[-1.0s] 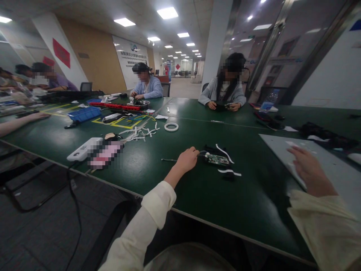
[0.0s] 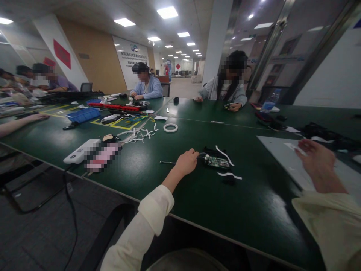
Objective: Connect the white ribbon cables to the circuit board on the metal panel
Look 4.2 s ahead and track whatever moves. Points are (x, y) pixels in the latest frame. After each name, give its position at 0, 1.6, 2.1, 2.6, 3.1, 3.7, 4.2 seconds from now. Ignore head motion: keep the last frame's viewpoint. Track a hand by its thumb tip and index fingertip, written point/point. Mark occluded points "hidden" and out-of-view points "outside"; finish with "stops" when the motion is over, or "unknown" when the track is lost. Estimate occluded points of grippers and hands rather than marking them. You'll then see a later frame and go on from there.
left hand: (196, 159)/(199, 157) (211, 157)/(207, 152) (211, 157)/(208, 151) (211, 157)/(208, 152) (211, 157)/(208, 151) (211, 158)/(209, 150) (207, 155)/(202, 144)

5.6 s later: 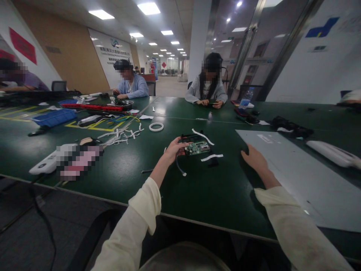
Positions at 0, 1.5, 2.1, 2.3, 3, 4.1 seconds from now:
green circuit board in black bracket: (197, 148) (199, 147) (204, 159) (205, 160) (205, 160) (201, 158)
gray metal panel: hidden (227, 166) (213, 168) (207, 167) stops
long curved white ribbon strip: (204, 136) (207, 136) (212, 152) (214, 152) (214, 154) (211, 151)
short white ribbon strip: (212, 157) (214, 157) (215, 173) (216, 174) (216, 174) (211, 171)
left hand: (189, 145)/(187, 139) (192, 143)/(190, 137) (199, 154)/(198, 149) (196, 154)/(193, 150) (200, 173)/(201, 148) (196, 167)/(198, 145)

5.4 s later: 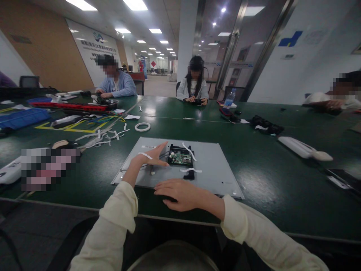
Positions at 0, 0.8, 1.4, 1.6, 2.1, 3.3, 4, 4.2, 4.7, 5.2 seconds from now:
long curved white ribbon strip: (190, 151) (190, 151) (190, 151) (191, 149) (192, 144) (192, 140) (182, 149) stops
left hand: (167, 166)/(168, 142) (166, 167)/(168, 143) (167, 167)/(168, 144) (167, 167)/(168, 144) (170, 168)/(172, 144) (174, 153)/(175, 143) (174, 147)/(173, 148) (172, 146)/(170, 147) (175, 146)/(174, 146) (173, 140)/(174, 143)
right hand: (166, 204)/(154, 196) (196, 156)/(193, 152) (199, 157)/(196, 158) (200, 153)/(197, 154) (201, 148)/(198, 147) (203, 144)/(200, 143) (195, 152)/(191, 151) (194, 154)/(190, 153) (192, 150)/(186, 152) (189, 155)/(189, 159)

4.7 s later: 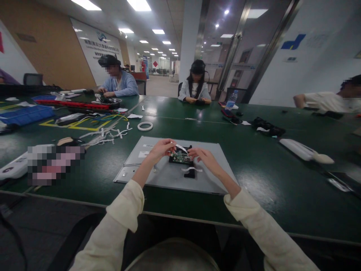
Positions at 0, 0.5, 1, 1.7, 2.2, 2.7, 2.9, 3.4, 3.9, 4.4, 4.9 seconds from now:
long curved white ribbon strip: (182, 148) (183, 148) (186, 149) (192, 147) (190, 144) (190, 144) (190, 145) (190, 148) (195, 147) (193, 150) (191, 150)
flat white ribbon strip: hidden hidden hidden (174, 150) (169, 145) (170, 148) (169, 149) (167, 148) (173, 155) stops
left hand: (178, 145)/(176, 145) (176, 140)/(177, 142) (182, 144)/(181, 147) (186, 140)/(186, 142) (187, 139)/(186, 140) (185, 137)/(185, 139) (184, 137)/(184, 139) (178, 135)/(178, 129) (190, 148)/(194, 143) (184, 148)/(190, 145) (183, 151)/(188, 148)
right hand: (195, 149)/(189, 151) (192, 154)/(191, 158) (193, 155)/(190, 159) (197, 151)/(197, 159) (196, 150)/(196, 158) (195, 150)/(195, 157) (196, 150)/(196, 157) (196, 152)/(196, 159) (198, 149)/(198, 154) (197, 153)/(196, 158) (196, 156)/(197, 163)

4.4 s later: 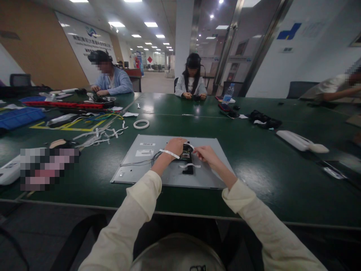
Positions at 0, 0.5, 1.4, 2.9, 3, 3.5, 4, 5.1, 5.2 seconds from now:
short white ribbon strip: (190, 165) (190, 165) (190, 165) (189, 165) (189, 165) (192, 157) (192, 163) stops
flat white ribbon strip: (170, 153) (170, 153) (171, 152) (168, 162) (168, 162) (166, 161) (170, 173) (166, 175) (166, 175)
left hand: (181, 145)/(187, 141) (181, 147)/(186, 145) (181, 147)/(185, 145) (187, 156)/(190, 155) (187, 156)/(190, 156) (187, 146)/(190, 152) (189, 161)/(186, 167) (181, 163)/(177, 166) (179, 163)/(177, 166)
right hand: (194, 149)/(194, 154) (194, 152)/(195, 160) (195, 155)/(198, 157) (192, 164)/(193, 167) (192, 164)/(194, 167) (196, 156)/(198, 159) (194, 162)/(195, 166) (200, 163)/(201, 160) (200, 164)/(199, 160)

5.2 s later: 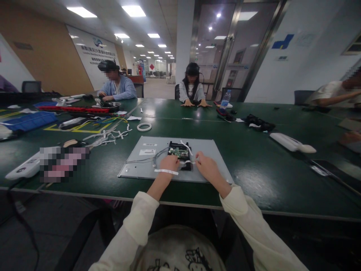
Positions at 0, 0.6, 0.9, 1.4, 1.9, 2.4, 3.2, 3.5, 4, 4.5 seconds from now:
flat white ribbon strip: (166, 171) (165, 170) (165, 171) (167, 169) (180, 155) (168, 147) (161, 151) stops
left hand: (178, 160)/(176, 163) (176, 162)/(175, 165) (176, 161)/(176, 164) (176, 160)/(176, 162) (174, 157)/(177, 156) (168, 143)/(166, 149) (161, 147)/(160, 149) (162, 148)/(160, 149) (161, 146)/(158, 148) (156, 142)/(155, 145)
right hand: (197, 161)/(196, 158) (180, 175)/(173, 171) (182, 174)/(176, 172) (185, 169)/(179, 167) (192, 160)/(187, 157) (176, 158)/(172, 157) (163, 159)/(162, 160) (162, 159)/(162, 161) (160, 167)/(161, 167) (154, 179)/(149, 165)

